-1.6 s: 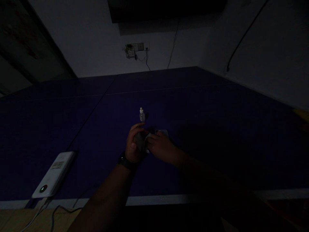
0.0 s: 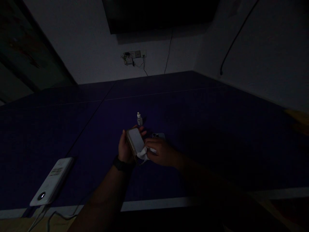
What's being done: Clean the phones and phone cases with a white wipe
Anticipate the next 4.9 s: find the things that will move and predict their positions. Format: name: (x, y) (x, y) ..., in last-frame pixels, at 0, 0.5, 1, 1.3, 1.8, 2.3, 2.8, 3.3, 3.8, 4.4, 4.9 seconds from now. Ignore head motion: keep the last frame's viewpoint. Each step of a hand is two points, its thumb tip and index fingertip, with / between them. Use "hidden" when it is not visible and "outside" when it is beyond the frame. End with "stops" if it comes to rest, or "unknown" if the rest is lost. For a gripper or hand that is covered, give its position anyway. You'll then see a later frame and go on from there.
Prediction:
patterned phone case with white interior: (136, 143) (140, 157) (135, 153) (138, 147) stops
white wipe: (144, 153) (153, 134) (153, 135) (153, 136) (147, 143) (147, 150) (148, 152) (148, 152) (147, 149) (147, 152) (144, 138)
left hand: (124, 129)/(138, 127) (143, 134)/(146, 141) (146, 133)/(144, 136) (151, 161)/(148, 139) (147, 161)/(143, 142) (145, 156)/(142, 143) (146, 157)/(142, 144) (145, 157)/(142, 145) (145, 158)/(142, 144) (145, 157)/(142, 141) (140, 160)/(136, 144)
right hand: (145, 151)/(143, 153) (156, 133)/(151, 133) (156, 133)/(152, 135) (156, 133)/(152, 135) (152, 146)/(147, 145) (151, 153)/(147, 152) (151, 153)/(149, 153) (150, 152)/(148, 153) (150, 148)/(147, 148) (150, 153)/(148, 152) (148, 144)/(144, 143)

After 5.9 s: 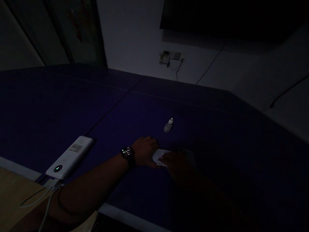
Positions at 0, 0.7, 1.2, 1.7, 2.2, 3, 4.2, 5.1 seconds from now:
white wipe: (162, 159) (164, 158) (163, 150) (163, 152) (163, 161) (161, 149) (158, 153) (156, 155)
left hand: (161, 169)/(159, 151) (158, 169)/(159, 149) (149, 168)/(154, 149) stops
right hand: (168, 165)/(158, 161) (170, 165)/(158, 161) (168, 158)/(159, 152) (169, 161)/(159, 155) (169, 168)/(159, 165) (169, 161)/(157, 153) (160, 175)/(154, 155) (160, 182)/(151, 159)

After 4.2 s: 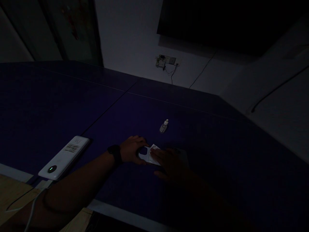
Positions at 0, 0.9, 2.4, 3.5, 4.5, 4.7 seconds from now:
white wipe: (154, 152) (152, 155) (155, 154) (167, 161) (163, 159) (164, 158)
left hand: (145, 165)/(150, 149) (146, 166)/(150, 149) (145, 167)/(150, 149) (144, 166)/(150, 149) (144, 166)/(150, 148) (147, 158)/(150, 147)
right hand: (156, 173)/(150, 155) (156, 180)/(147, 159) (155, 181)/(148, 158) (167, 180)/(161, 166) (164, 172)/(156, 167) (164, 166)/(158, 161)

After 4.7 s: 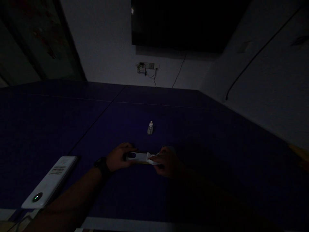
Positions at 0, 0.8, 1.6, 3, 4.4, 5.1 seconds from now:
patterned phone case with white interior: (143, 158) (142, 158) (141, 160) (138, 162) stops
white wipe: (153, 159) (155, 157) (161, 149) (146, 167) hidden (145, 150)
left hand: (136, 163)/(138, 151) (136, 172)/(137, 144) (142, 176)/(139, 143) (136, 186)/(138, 145) (137, 183)/(138, 146) (137, 183)/(138, 145)
right hand: (154, 166)/(148, 163) (150, 150)/(150, 155) (164, 141)/(165, 148) (145, 164)/(141, 162) unknown

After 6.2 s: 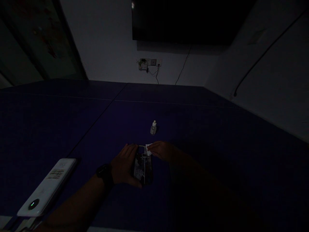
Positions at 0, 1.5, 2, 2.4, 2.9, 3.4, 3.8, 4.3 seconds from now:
white wipe: (149, 150) (148, 148) (148, 151) (143, 148) (140, 147) (139, 145) (138, 150) (138, 155)
right hand: (148, 154)/(145, 155) (148, 153)/(144, 152) (149, 154)/(148, 155) (145, 149)/(143, 151) (142, 148)/(140, 151) (139, 148)/(140, 151) (137, 153)/(140, 156) (138, 157)/(142, 159)

